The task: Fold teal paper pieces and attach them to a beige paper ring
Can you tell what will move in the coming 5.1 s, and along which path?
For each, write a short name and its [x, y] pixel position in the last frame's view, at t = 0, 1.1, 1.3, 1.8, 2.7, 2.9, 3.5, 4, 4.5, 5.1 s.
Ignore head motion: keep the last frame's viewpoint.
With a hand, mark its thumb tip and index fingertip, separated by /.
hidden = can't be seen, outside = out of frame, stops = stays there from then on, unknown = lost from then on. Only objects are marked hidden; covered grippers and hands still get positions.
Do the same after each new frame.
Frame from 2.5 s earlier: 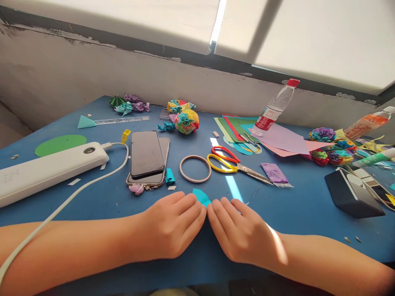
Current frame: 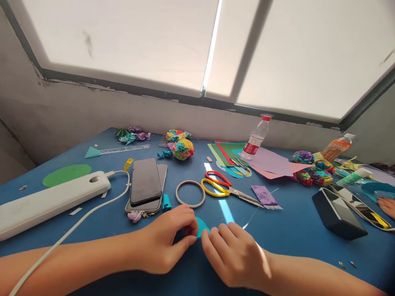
folded teal paper piece: [201, 228] [200, 222] [200, 223] [200, 223] [200, 219] [199, 222] stops
left hand: [191, 236]/[192, 242] [193, 239]/[199, 233] [191, 243]/[199, 235] [193, 239]/[193, 240] [194, 234]/[196, 234] [194, 235]/[195, 235] [192, 236]/[194, 239] [192, 230]/[192, 241] [196, 231]/[195, 238] [195, 244]/[198, 240]
right hand: [208, 245]/[203, 235] [209, 238]/[204, 231] [209, 239]/[206, 232] [208, 240]/[202, 230] [202, 232]/[211, 242] [202, 232]/[210, 241] [206, 231]/[211, 243] [206, 235]/[212, 246] [212, 232]/[214, 247] [211, 241]/[210, 245]

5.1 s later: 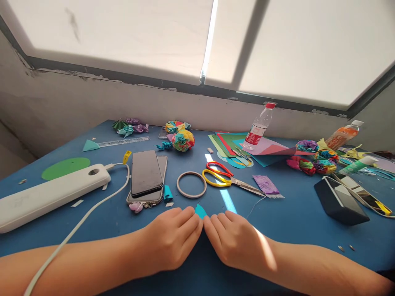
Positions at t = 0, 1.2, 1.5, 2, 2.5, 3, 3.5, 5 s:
left hand: [197, 232]/[201, 228] [195, 224]/[199, 224] [194, 206]/[194, 214] [192, 208]/[191, 215] [194, 222]/[193, 226] [195, 229]/[198, 225] [195, 218]/[199, 222] [192, 221]/[202, 223]
right hand: [213, 229]/[212, 233] [212, 221]/[207, 217] [213, 217]/[208, 213] [210, 221]/[206, 217] [215, 209]/[211, 208] [211, 223]/[210, 225] [214, 229]/[206, 220] [213, 220]/[211, 226]

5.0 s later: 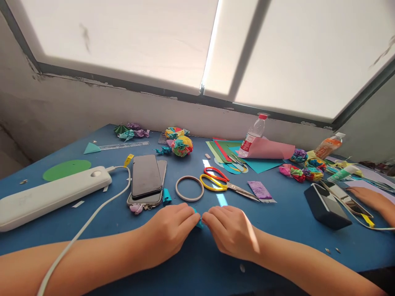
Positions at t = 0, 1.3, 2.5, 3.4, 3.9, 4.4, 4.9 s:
folded teal paper piece: [199, 220] [194, 207] [194, 208] [196, 209] stops
right hand: [210, 220]/[208, 226] [212, 231]/[201, 218] [208, 224]/[203, 216] [210, 223]/[203, 220] [208, 227]/[202, 220] [209, 222]/[203, 216] [209, 222]/[204, 217]

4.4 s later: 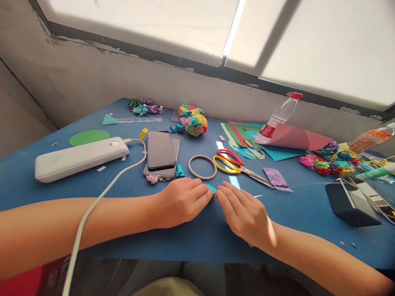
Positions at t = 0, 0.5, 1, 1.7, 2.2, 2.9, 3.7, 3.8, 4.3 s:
left hand: [207, 198]/[210, 197] [207, 199]/[208, 201] [206, 199]/[203, 203] [207, 199]/[206, 201] [207, 201]/[207, 201] [205, 192]/[203, 197] [202, 182]/[204, 183] [203, 188]/[205, 187] [205, 195]/[209, 191]
right hand: [222, 199]/[216, 193] [222, 199]/[217, 194] [220, 202]/[214, 195] [221, 201]/[214, 197] [218, 200]/[215, 196] [212, 196]/[217, 200] [232, 176]/[227, 174] [229, 178]/[225, 176] [215, 196]/[216, 191]

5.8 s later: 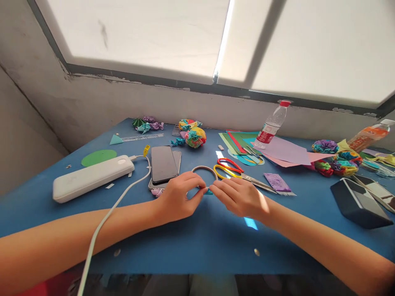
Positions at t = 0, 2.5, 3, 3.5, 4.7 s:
folded teal paper piece: [209, 192] [206, 200] [208, 199] [209, 195] [214, 188]

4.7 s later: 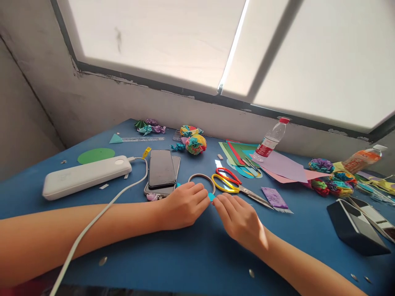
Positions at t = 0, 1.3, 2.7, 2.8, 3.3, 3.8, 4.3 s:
right hand: [218, 204]/[214, 203] [216, 201]/[218, 208] [216, 203]/[218, 209] [216, 204]/[216, 206] [216, 204]/[217, 207] [218, 204]/[223, 214] [282, 156]/[285, 171]

